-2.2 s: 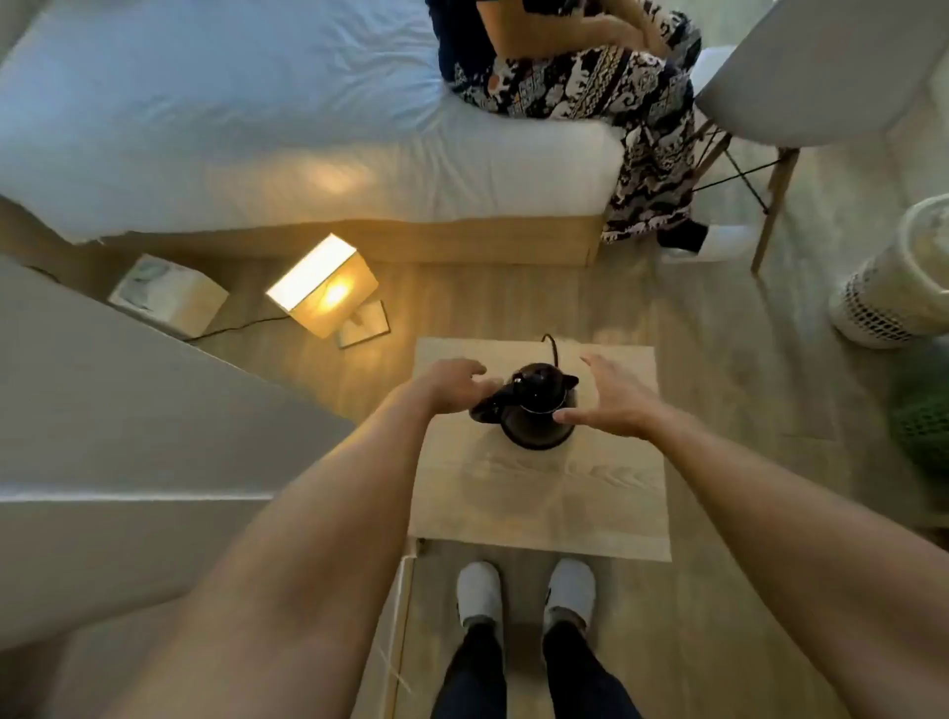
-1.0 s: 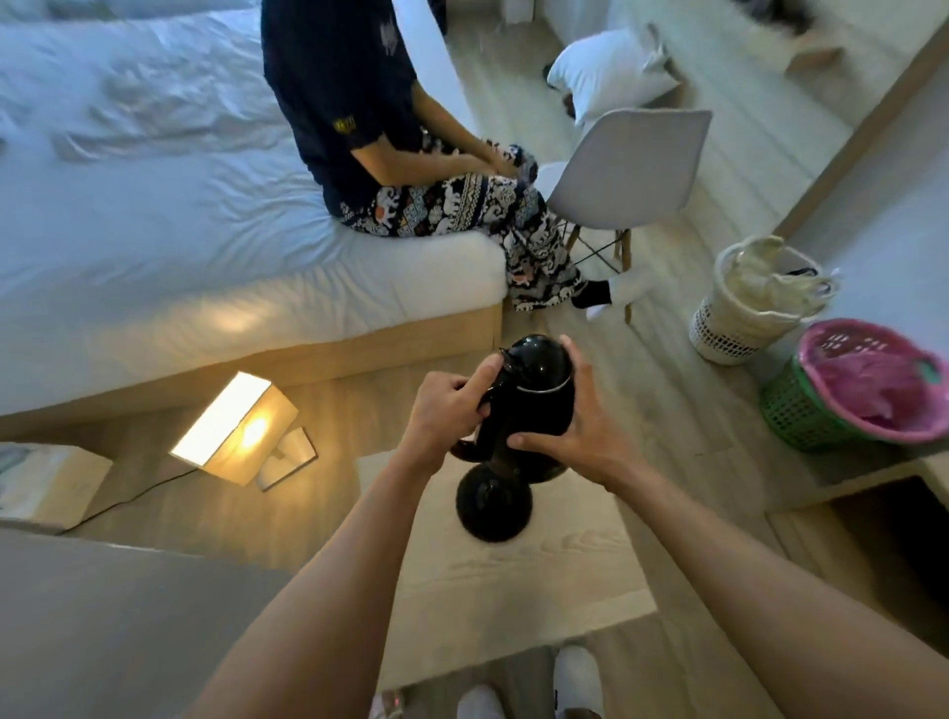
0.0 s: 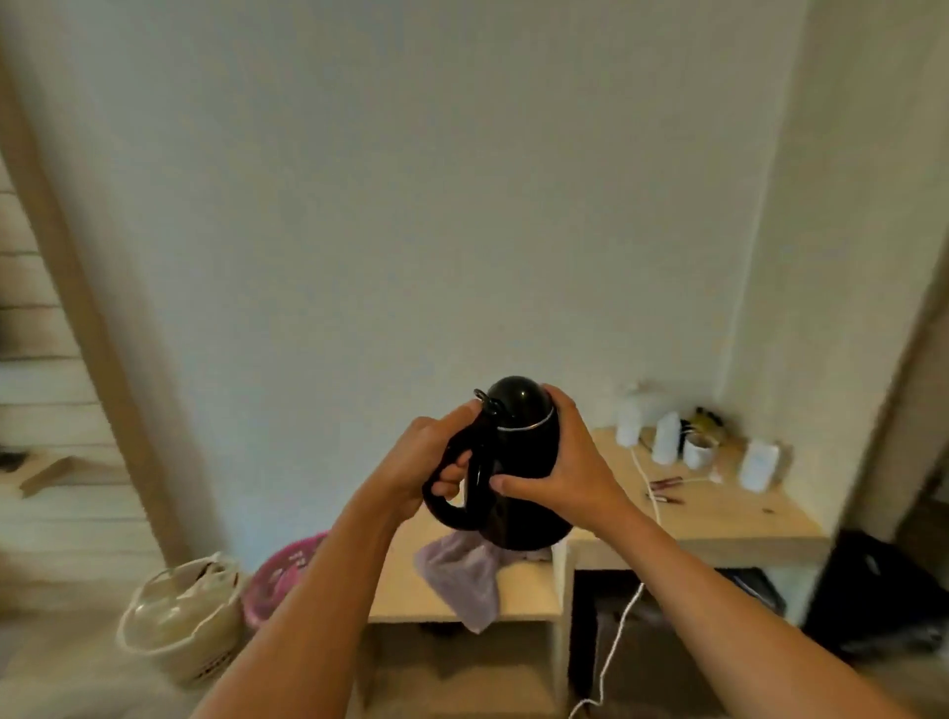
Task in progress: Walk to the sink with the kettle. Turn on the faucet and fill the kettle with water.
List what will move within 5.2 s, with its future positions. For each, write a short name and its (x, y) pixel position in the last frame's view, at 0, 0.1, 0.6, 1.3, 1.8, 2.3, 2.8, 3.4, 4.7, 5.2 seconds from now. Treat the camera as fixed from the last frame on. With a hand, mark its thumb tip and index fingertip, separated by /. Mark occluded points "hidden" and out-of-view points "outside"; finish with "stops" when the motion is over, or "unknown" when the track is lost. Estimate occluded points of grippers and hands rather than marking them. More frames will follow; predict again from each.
black electric kettle: (515, 465) (591, 457) outside hidden hidden hidden hidden hidden hidden hidden
left hand: (479, 401)/(465, 458) (562, 392)/(540, 443) outside unknown
right hand: (491, 480)/(526, 390) (563, 470)/(613, 385) outside unknown

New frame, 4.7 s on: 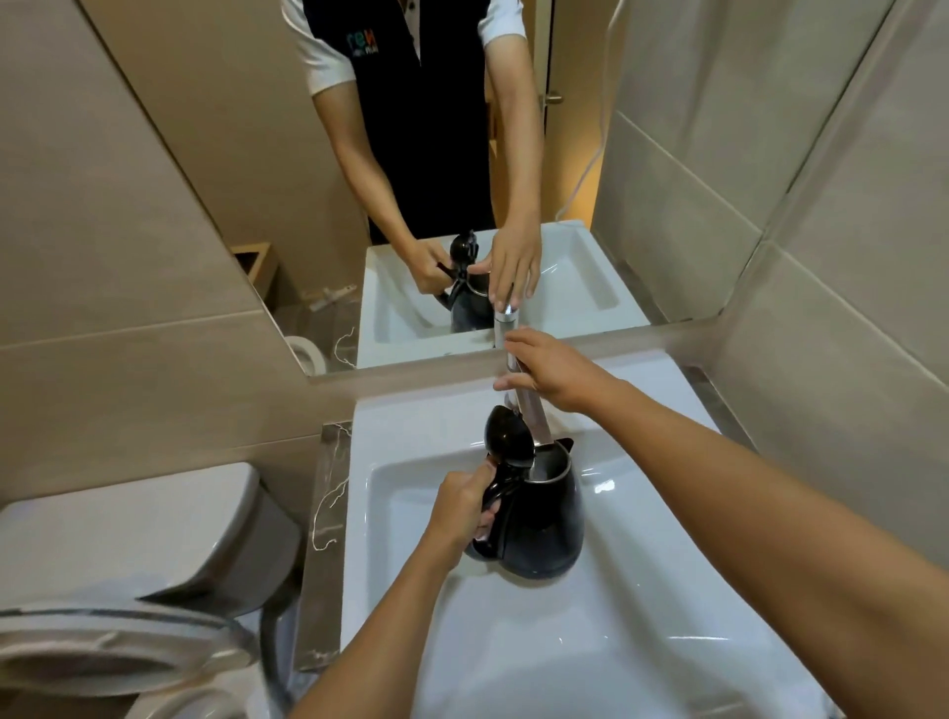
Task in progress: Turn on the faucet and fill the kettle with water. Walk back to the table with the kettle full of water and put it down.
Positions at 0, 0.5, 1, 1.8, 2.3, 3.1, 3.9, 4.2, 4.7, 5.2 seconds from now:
black electric kettle: (534, 510) (527, 515) (527, 512) (533, 526) (505, 606) outside hidden hidden hidden hidden
left hand: (494, 459)/(490, 502) (487, 461)/(485, 512) (485, 459)/(485, 510) (487, 475)/(491, 523) (462, 526)/(453, 600) outside unknown
right hand: (498, 385)/(507, 345) (494, 394)/(504, 343) (495, 397)/(503, 341) (506, 414)/(509, 347) (533, 579)/(554, 490) outside unknown

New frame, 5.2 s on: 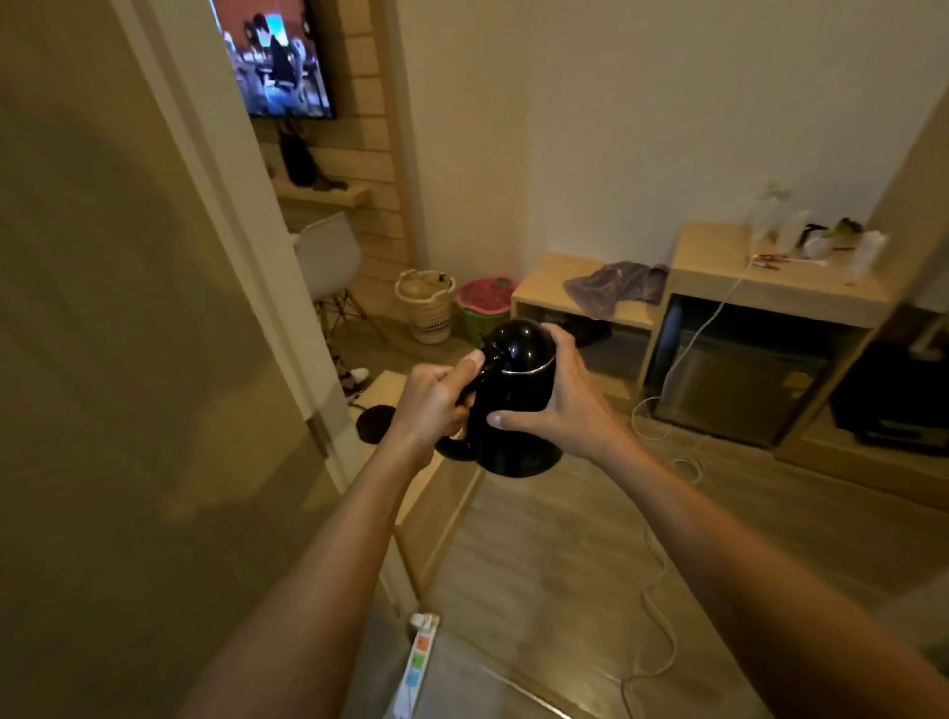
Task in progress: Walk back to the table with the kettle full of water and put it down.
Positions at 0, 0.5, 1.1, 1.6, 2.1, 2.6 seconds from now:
black electric kettle: (513, 400) (458, 333) (394, 343) (375, 378) (373, 388) (374, 393)
left hand: (478, 355)/(472, 403) (436, 309)/(435, 340) (375, 340)/(385, 360) (364, 378)/(372, 392) (363, 387)/(370, 398) (366, 394)/(373, 406)
right hand: (488, 420)/(534, 328) (445, 349)/(456, 298) (393, 360)/(384, 328) (380, 394)/(368, 369) (380, 403)/(368, 378) (382, 410)/(370, 383)

